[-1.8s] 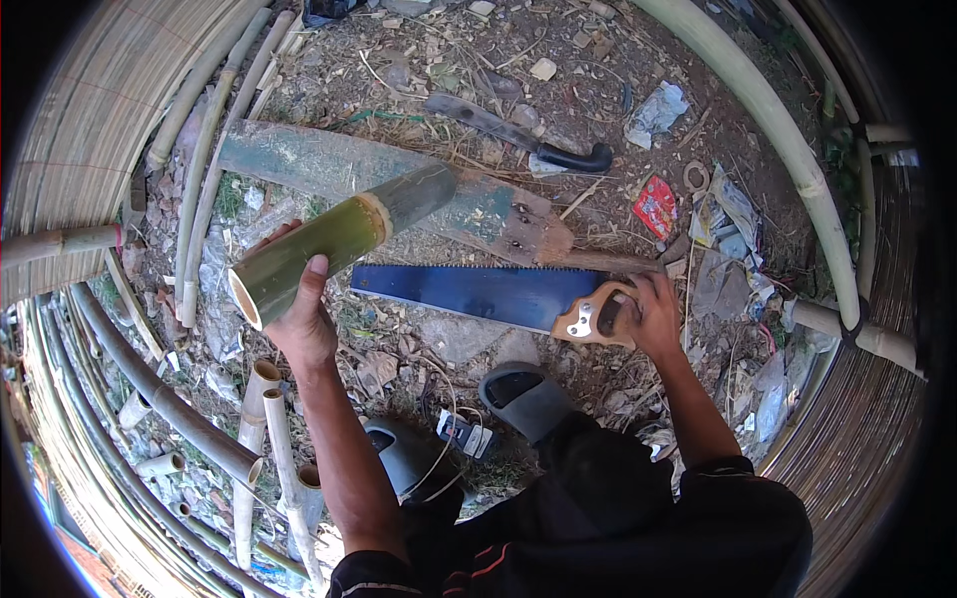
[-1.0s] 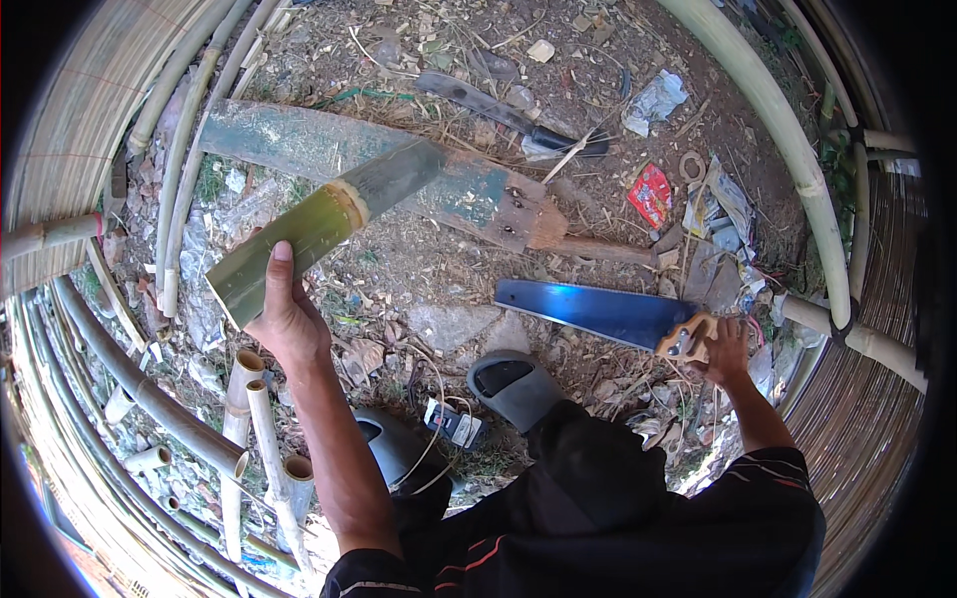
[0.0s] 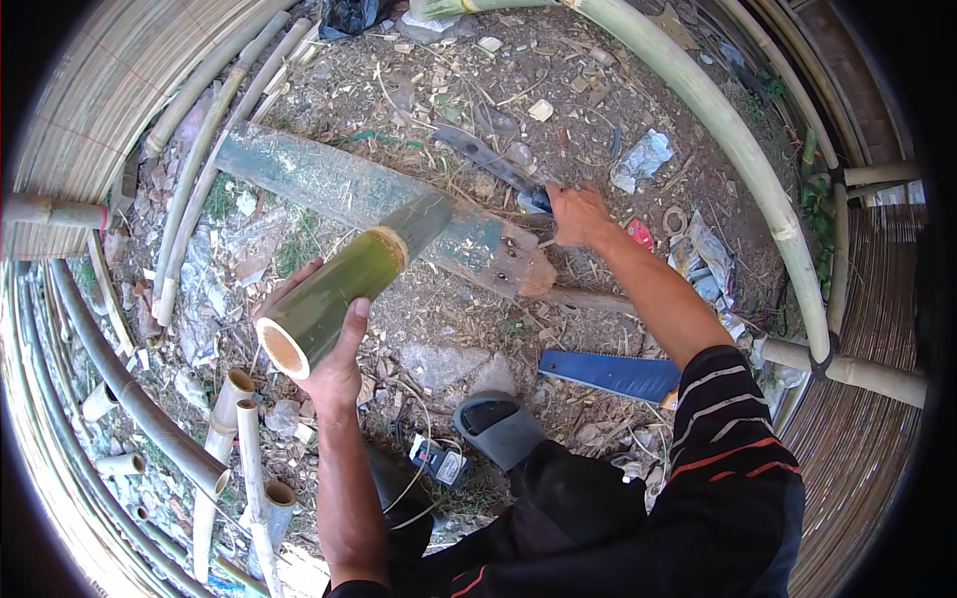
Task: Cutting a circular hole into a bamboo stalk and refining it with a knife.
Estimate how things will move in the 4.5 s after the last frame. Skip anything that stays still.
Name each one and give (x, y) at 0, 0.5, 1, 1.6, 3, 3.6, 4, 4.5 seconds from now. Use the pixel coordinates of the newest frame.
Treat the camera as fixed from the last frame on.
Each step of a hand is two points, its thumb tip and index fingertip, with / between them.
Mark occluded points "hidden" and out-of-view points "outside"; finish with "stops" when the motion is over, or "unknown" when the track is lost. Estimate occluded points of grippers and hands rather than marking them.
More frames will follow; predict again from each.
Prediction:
green bamboo section: (363, 269) (369, 293) (371, 295) (367, 296) (368, 301) (392, 296) (381, 299) (381, 296)
machete with black handle: (505, 173) (445, 191) (429, 218) (446, 142) (482, 148) (447, 215) (433, 209) (530, 144)
left hand: (366, 299)/(295, 277) (384, 338)/(299, 314) (395, 348)/(311, 317) (386, 344)/(300, 315) (388, 353)/(305, 320) (406, 342)/(324, 305) (409, 340)/(328, 297) (399, 338)/(315, 299)
right hand: (565, 227)/(556, 196) (478, 253)/(495, 274) (480, 258)/(503, 279) (484, 234)/(493, 266) (498, 208)/(492, 265) (476, 238)/(498, 276) (481, 241)/(499, 283) (539, 200)/(512, 231)

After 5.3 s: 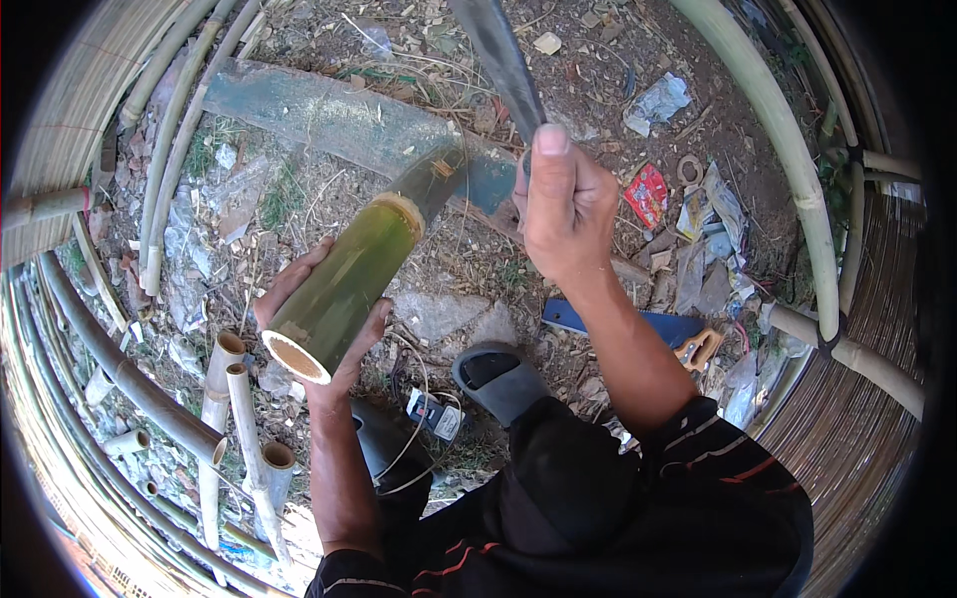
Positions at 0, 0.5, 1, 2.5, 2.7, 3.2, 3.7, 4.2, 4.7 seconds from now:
green bamboo section: (371, 251) (392, 243) (371, 240) (117, 497) (129, 452) (243, 269) (279, 268) (289, 272) (301, 272)
machete with black handle: (513, 82) (472, 160) (448, 150) (532, 201) (532, 201) (561, 103) (582, 90) (332, 138) (357, 188)
weathered green wooden plank: (371, 132) (371, 132) (371, 132) (351, 258) (317, 273) (367, 217) stops
left hand: (394, 312)/(301, 269) (413, 302)/(317, 250) (391, 285)/(302, 242) outside/(125, 579) (136, 576)/(91, 529) (260, 313)/(179, 267) (308, 318)/(223, 269) (313, 320)/(220, 290) (319, 317)/(230, 288)
right hand: (502, 147)/(504, 204) (498, 195)/(517, 218) (489, 188)/(507, 216) (474, 214)/(353, 189) (399, 254)/(302, 234) (577, 155)/(606, 126) (577, 152)/(590, 173) (422, 225)/(424, 223) (402, 226)/(430, 236)

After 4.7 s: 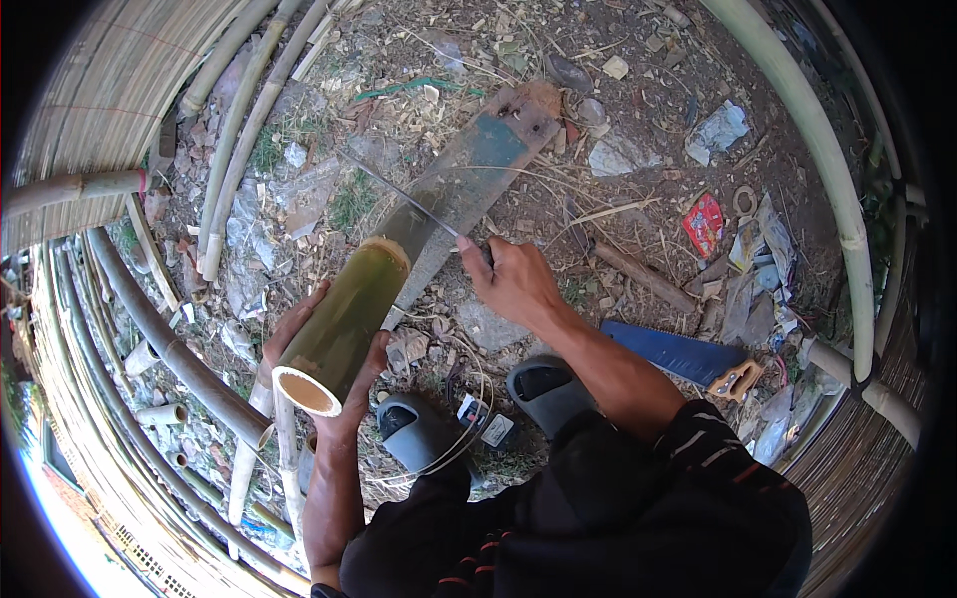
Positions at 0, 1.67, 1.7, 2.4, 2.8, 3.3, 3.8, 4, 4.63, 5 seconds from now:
green bamboo section: (363, 289) (352, 289) (356, 287) (343, 289) (340, 293) (354, 289) (366, 286) (340, 298) (350, 294) (346, 302)
machete with black handle: (422, 211) (399, 204) (407, 205) (416, 209) (452, 190) (401, 193) (421, 202) (328, 187) (386, 182) (416, 180)
left hand: (380, 333)/(291, 300) (372, 338)/(284, 306) (376, 337)/(287, 305) (359, 334)/(279, 306) (361, 342)/(282, 312) (374, 338)/(292, 299) (384, 330)/(299, 295) (356, 343)/(275, 316) (362, 349)/(282, 316) (362, 349)/(281, 322)
right hand: (461, 244)/(488, 255) (440, 227)/(472, 255) (442, 235)/(483, 260) (443, 211)/(465, 270) (479, 229)/(508, 260) (461, 232)/(486, 258) (462, 234)/(497, 260) (396, 213)/(421, 248) (458, 245)/(474, 265) (469, 242)/(469, 271)

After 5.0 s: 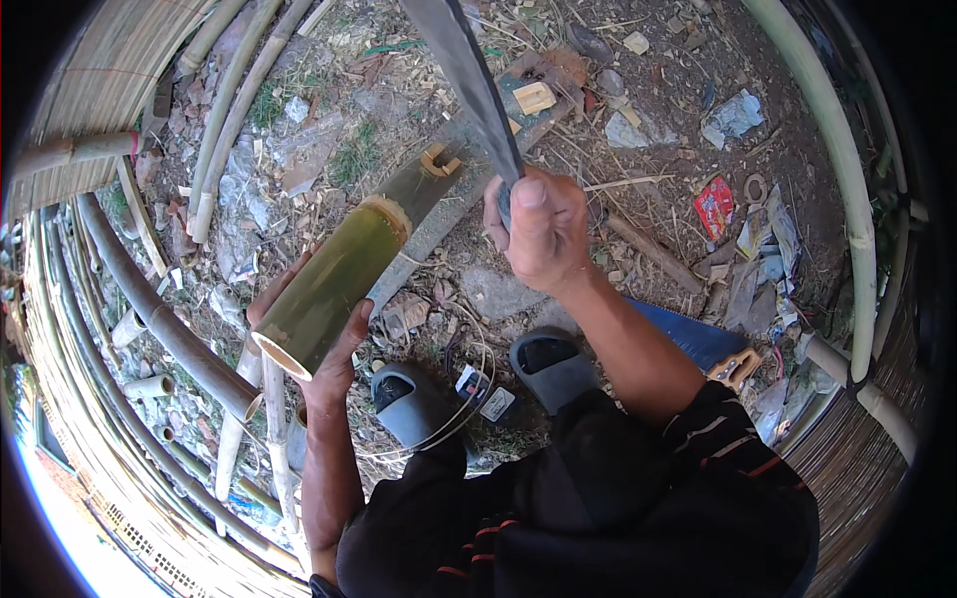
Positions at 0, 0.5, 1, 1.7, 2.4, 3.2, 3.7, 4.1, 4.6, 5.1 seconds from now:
green bamboo section: (359, 251) (360, 244) (359, 249) (369, 249) (361, 247) (362, 250) (371, 244) (379, 239) (380, 242) (368, 249)
machete with black handle: (478, 97) (446, 158) (413, 151) (448, 164) (418, 136) (430, 140) (457, 160) (459, 153) (471, 168) (447, 142)
left hand: (373, 303)/(286, 272) (369, 295)/(290, 262) (371, 303)/(290, 268) (389, 306)/(303, 267) (371, 305)/(293, 270) (363, 318)/(289, 279) (366, 321)/(295, 278) (382, 311)/(306, 274) (374, 317)/(311, 272) (369, 328)/(300, 282)
right hand: (509, 184)/(495, 224) (479, 189)/(508, 232) (460, 183)/(489, 225) (484, 202)/(515, 246) (458, 170)/(498, 201) (468, 178)/(502, 222) (486, 185)/(513, 226) (495, 185)/(526, 225) (495, 196)/(530, 242) (485, 182)/(519, 239)

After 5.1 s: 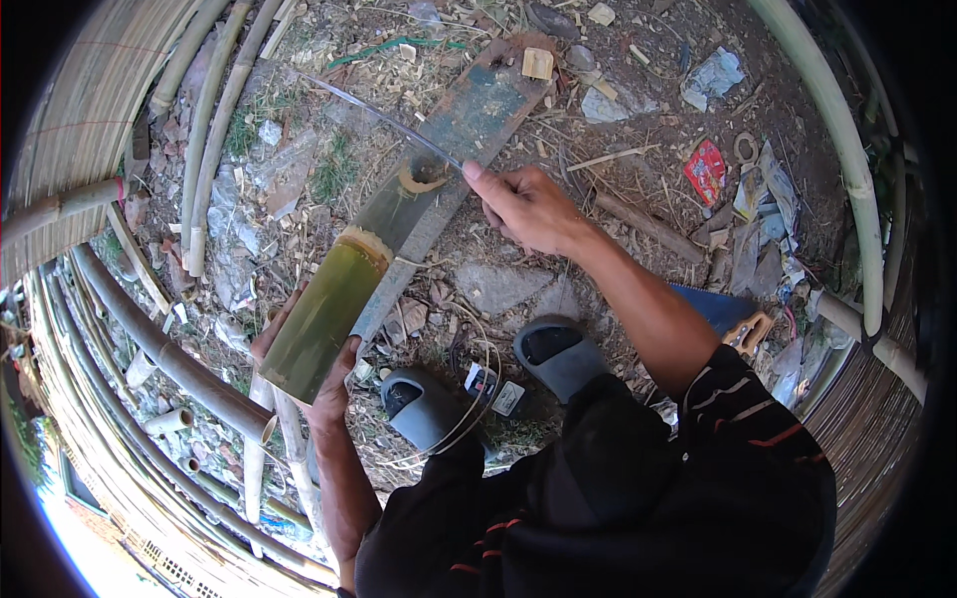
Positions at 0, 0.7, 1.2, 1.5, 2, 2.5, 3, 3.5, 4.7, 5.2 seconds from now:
green bamboo section: (356, 262) (357, 266) (344, 252) (351, 248) (360, 239) (346, 243) stops
machete with black handle: (422, 142) (423, 157) (447, 156) (418, 129) (445, 145) (421, 158) (435, 142) (448, 167) (459, 165) (443, 138)
left hand: (366, 341)/(294, 302) (362, 339)/(290, 299) (337, 315)/(287, 284) (364, 322)/(291, 294) (360, 314)/(290, 284) (334, 312)/(284, 287) (333, 310)/(298, 278) (335, 309)/(301, 277) (292, 305)/(288, 278) (287, 310)/(286, 282)
right hand: (466, 178)/(510, 231) (464, 173)/(505, 229) (475, 181)/(520, 198) (472, 165)/(499, 207) (475, 179)/(513, 217) (461, 184)/(502, 228) (488, 187)/(502, 221) (482, 197)/(520, 240) (493, 197)/(523, 244) (479, 183)/(508, 230)

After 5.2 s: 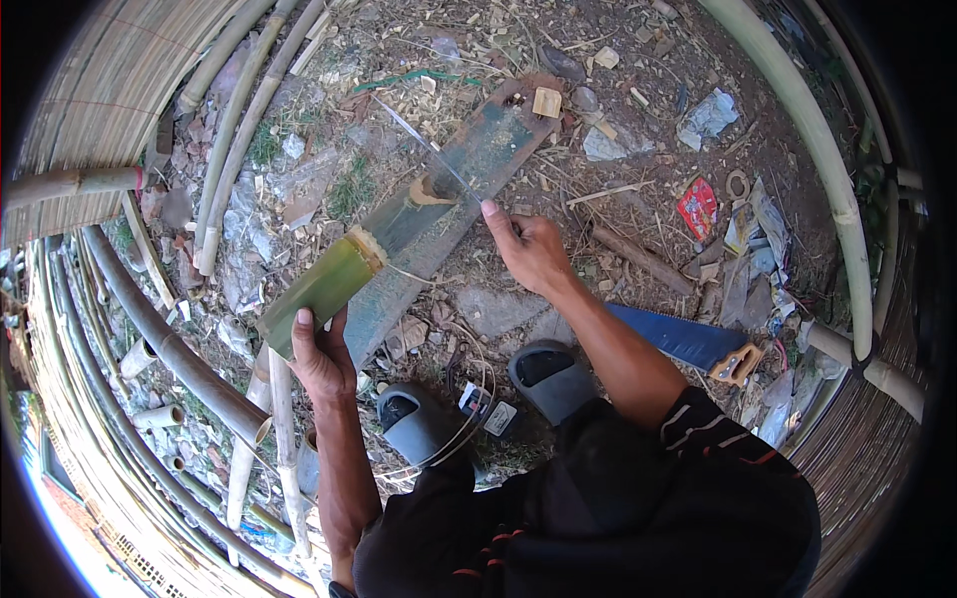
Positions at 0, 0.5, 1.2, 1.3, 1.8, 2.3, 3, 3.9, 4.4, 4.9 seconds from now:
green bamboo section: (359, 256) (369, 269) (442, 299) (443, 299) (428, 300) (449, 301) (454, 299) (447, 301) (399, 310) (380, 277)
machete with black handle: (452, 167) (487, 212) (485, 212) (486, 211) (464, 206) (438, 192) (456, 222) (453, 221) (486, 186) (489, 190)
left hand: (297, 312)/(297, 288) (297, 394)/(302, 306) (435, 344)/(459, 347) (447, 348)/(469, 345) (461, 349)/(442, 322) (489, 344)/(470, 321) (497, 345)/(477, 318) (489, 349)/(472, 326) (351, 342)/(389, 311) (417, 322)/(415, 277)
right hand: (481, 210)/(506, 257) (485, 252)/(508, 276) (465, 263)/(477, 271) (468, 262)/(482, 270) (476, 251)/(497, 271) (482, 246)/(487, 287) (488, 247)/(494, 299) (484, 247)/(503, 286) (481, 257)/(500, 234) (479, 271)/(501, 240)

